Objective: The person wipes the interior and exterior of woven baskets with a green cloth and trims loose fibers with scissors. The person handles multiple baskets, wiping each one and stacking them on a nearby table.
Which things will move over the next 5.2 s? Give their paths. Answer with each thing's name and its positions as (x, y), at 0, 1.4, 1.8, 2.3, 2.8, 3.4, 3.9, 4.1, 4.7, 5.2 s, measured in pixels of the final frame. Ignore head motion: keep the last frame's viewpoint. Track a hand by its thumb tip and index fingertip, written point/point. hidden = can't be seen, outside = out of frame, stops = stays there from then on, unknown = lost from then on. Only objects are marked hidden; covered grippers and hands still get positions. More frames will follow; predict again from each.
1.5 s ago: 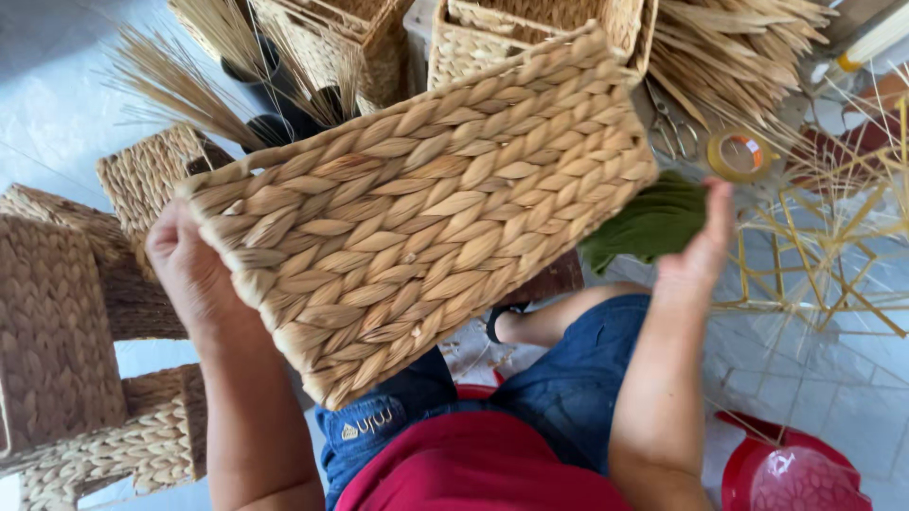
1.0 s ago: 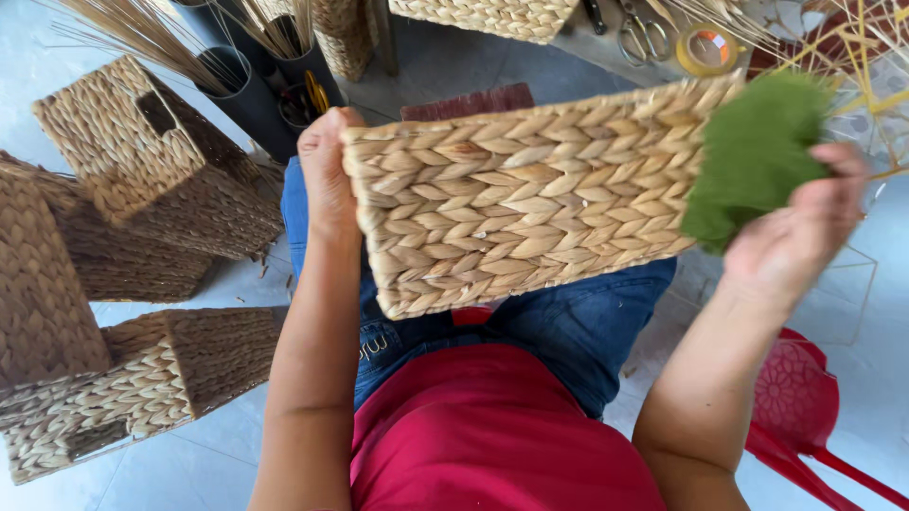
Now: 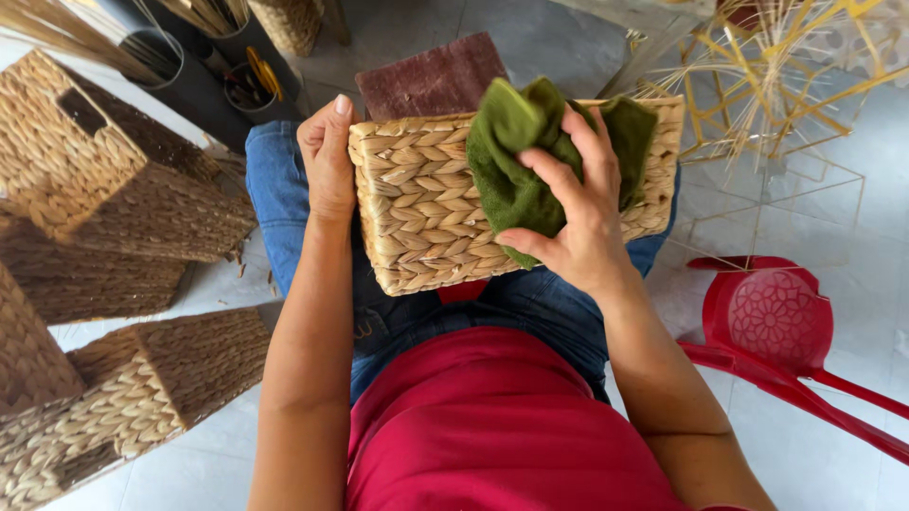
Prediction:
rectangular woven basket: (497, 194) (506, 196) (520, 192) (508, 196) (519, 191) (515, 188) (513, 191) (511, 198) (510, 185) (507, 197)
green cloth: (547, 159) (576, 200) (460, 247) (608, 184) (500, 197) (521, 222) (543, 217) (626, 170) (424, 205) (628, 152)
left hand: (343, 100)/(345, 143) (373, 133)/(353, 170) (366, 143)/(356, 177) (359, 133)/(356, 174) (354, 128)/(350, 169) (363, 122)/(367, 160) (366, 134)/(367, 173) (369, 129)/(367, 166) (341, 128)/(346, 166) (359, 126)/(355, 167)
right hand: (508, 224)/(537, 157) (535, 242)/(547, 234) (446, 299)/(447, 284) (575, 217)/(588, 202) (483, 224)/(485, 214) (463, 288)/(463, 266) (519, 270)/(523, 247) (603, 207)/(620, 178) (406, 268)/(380, 229) (609, 190)/(624, 159)

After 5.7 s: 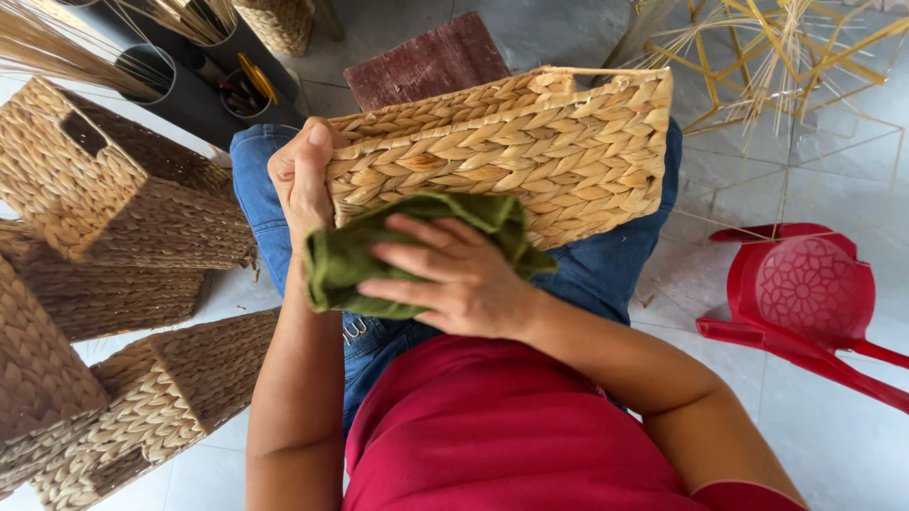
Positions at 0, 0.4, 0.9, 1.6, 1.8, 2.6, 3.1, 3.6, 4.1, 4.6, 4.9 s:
rectangular woven basket: (500, 168) (502, 184) (484, 181) (495, 177) (493, 177) (493, 178) (483, 186) (473, 167) (470, 170) (561, 105) (493, 153)
green cloth: (412, 248) (654, 129) (625, 129) (356, 234) (433, 208) (379, 268) (641, 158) (467, 208) (672, 197) (699, 174) (628, 208)
left hand: (315, 126)/(334, 166) (329, 122)/(335, 165) (309, 132)/(333, 171) (305, 128)/(324, 173) (310, 134)/(325, 177) (298, 129)/(327, 181) (318, 128)/(340, 168) (486, 93)/(473, 95) (649, 63)/(605, 74) outside/(387, 42) (332, 54)/(370, 101)
right hand: (413, 312)/(372, 288) (658, 153)/(662, 129) (626, 152)/(633, 105) (383, 271)/(357, 255) (424, 241)/(423, 223) (403, 309)/(368, 309) (644, 204)/(652, 181) (484, 261)/(467, 236) (675, 206)/(694, 183) (683, 179)/(702, 140) (615, 209)/(621, 176)

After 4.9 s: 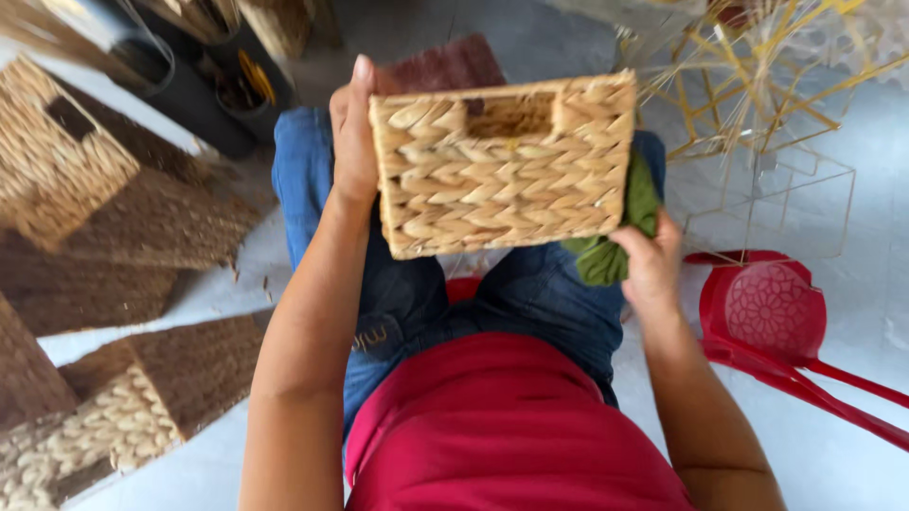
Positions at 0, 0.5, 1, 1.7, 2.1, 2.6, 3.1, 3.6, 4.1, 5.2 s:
green cloth: (625, 227) (401, 215) (604, 173) (532, 175) (527, 152) (604, 135) (405, 248) (620, 186) (429, 228) (574, 167)
left hand: (359, 62)/(390, 110) (379, 86)/(380, 132) (390, 93)/(384, 136) (385, 101)/(386, 142) (378, 94)/(383, 136) (389, 96)/(387, 138) (366, 90)/(385, 134) (405, 78)/(410, 121) (434, 96)/(426, 125) (441, 96)/(413, 136)
right hand: (613, 228)/(619, 198) (410, 279)/(380, 249) (606, 187)/(615, 171) (539, 205)/(542, 191) (488, 190)/(488, 159) (601, 168)/(585, 140) (397, 295)/(381, 279) (611, 202)/(619, 183) (427, 278)/(404, 259) (579, 203)/(575, 179)

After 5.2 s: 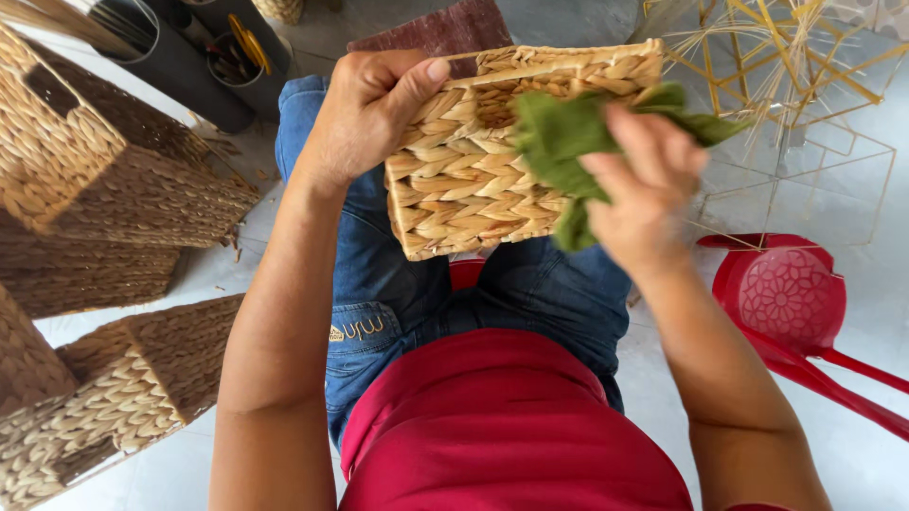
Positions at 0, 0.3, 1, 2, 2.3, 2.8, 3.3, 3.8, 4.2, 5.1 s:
rectangular woven basket: (511, 150) (506, 152) (515, 151) (513, 152) (518, 148) (518, 151) (502, 151) (443, 178) (536, 170) (539, 151)
green cloth: (589, 145) (574, 140) (613, 133) (611, 167) (413, 216) (611, 140) (765, 124) (595, 164) (749, 162) (409, 209)
left hand: (443, 64)/(412, 110) (442, 63)/(413, 113) (451, 63)/(414, 109) (441, 71)/(413, 112) (432, 71)/(412, 111) (451, 77)/(425, 113) (593, 83)/(560, 74) (530, 96)/(490, 121) (309, 61)/(340, 117) (324, 79)/(359, 131)
right hand: (594, 185)/(590, 158) (545, 174)/(544, 148) (607, 152)/(607, 132) (606, 193)/(612, 176) (403, 282)/(386, 271) (594, 168)/(594, 148) (778, 130)/(765, 93) (602, 157)/(594, 134) (797, 129)/(769, 93) (382, 267)/(368, 242)

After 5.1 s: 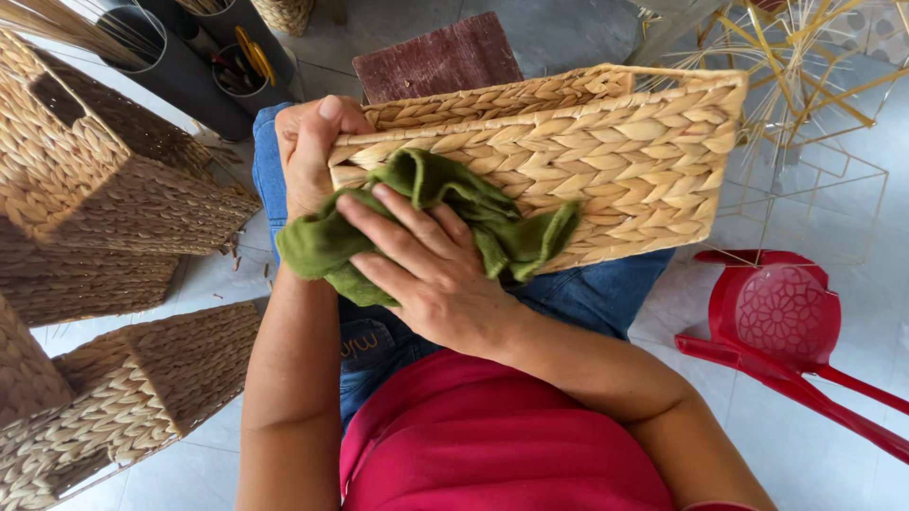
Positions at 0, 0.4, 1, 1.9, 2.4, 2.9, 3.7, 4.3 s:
rectangular woven basket: (540, 173) (528, 177) (535, 163) (538, 163) (531, 174) (526, 162) (488, 183) (515, 170)
green cloth: (412, 227) (646, 138) (404, 198) (412, 235) (673, 143) (413, 214) (699, 116) (578, 137)
left hand: (332, 101)/(364, 150) (341, 92)/(338, 144) (319, 89)/(351, 140) (323, 91)/(341, 139) (341, 97)/(342, 142) (312, 91)/(334, 142) (317, 97)/(342, 137) (328, 92)/(347, 141)
right hand: (384, 283)/(370, 259) (613, 178)/(616, 145) (359, 299)/(339, 267) (358, 304)/(353, 285) (621, 180)/(639, 150) (347, 295)/(333, 260) (738, 131)/(788, 83) (534, 182)/(568, 140)

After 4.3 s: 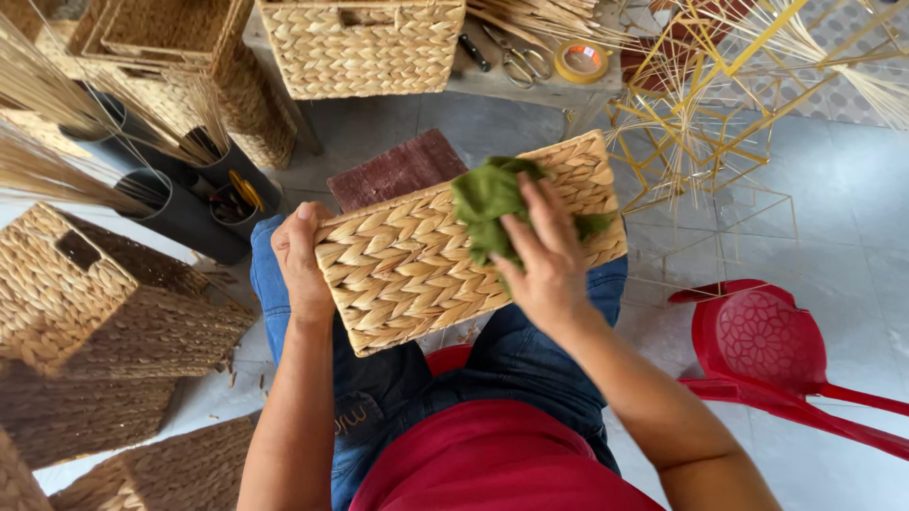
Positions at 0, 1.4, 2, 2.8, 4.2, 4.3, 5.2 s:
rectangular woven basket: (466, 244) (477, 235) (482, 235) (472, 244) (467, 204) (477, 185) (474, 197)
green cloth: (508, 210) (363, 321) (471, 250) (583, 214) (644, 203) (680, 171) (360, 190)
left hand: (305, 209)/(324, 243) (306, 202)/(329, 235) (317, 193)/(323, 235) (307, 204)/(319, 244) (284, 232)/(284, 174) (239, 203)/(268, 146) (312, 141)/(347, 137)
right hand: (483, 251)/(501, 214) (392, 359)/(382, 342) (469, 283)/(477, 243) (593, 228)/(600, 202) (681, 189)/(649, 153) (715, 173)/(677, 128) (343, 260)/(331, 215)

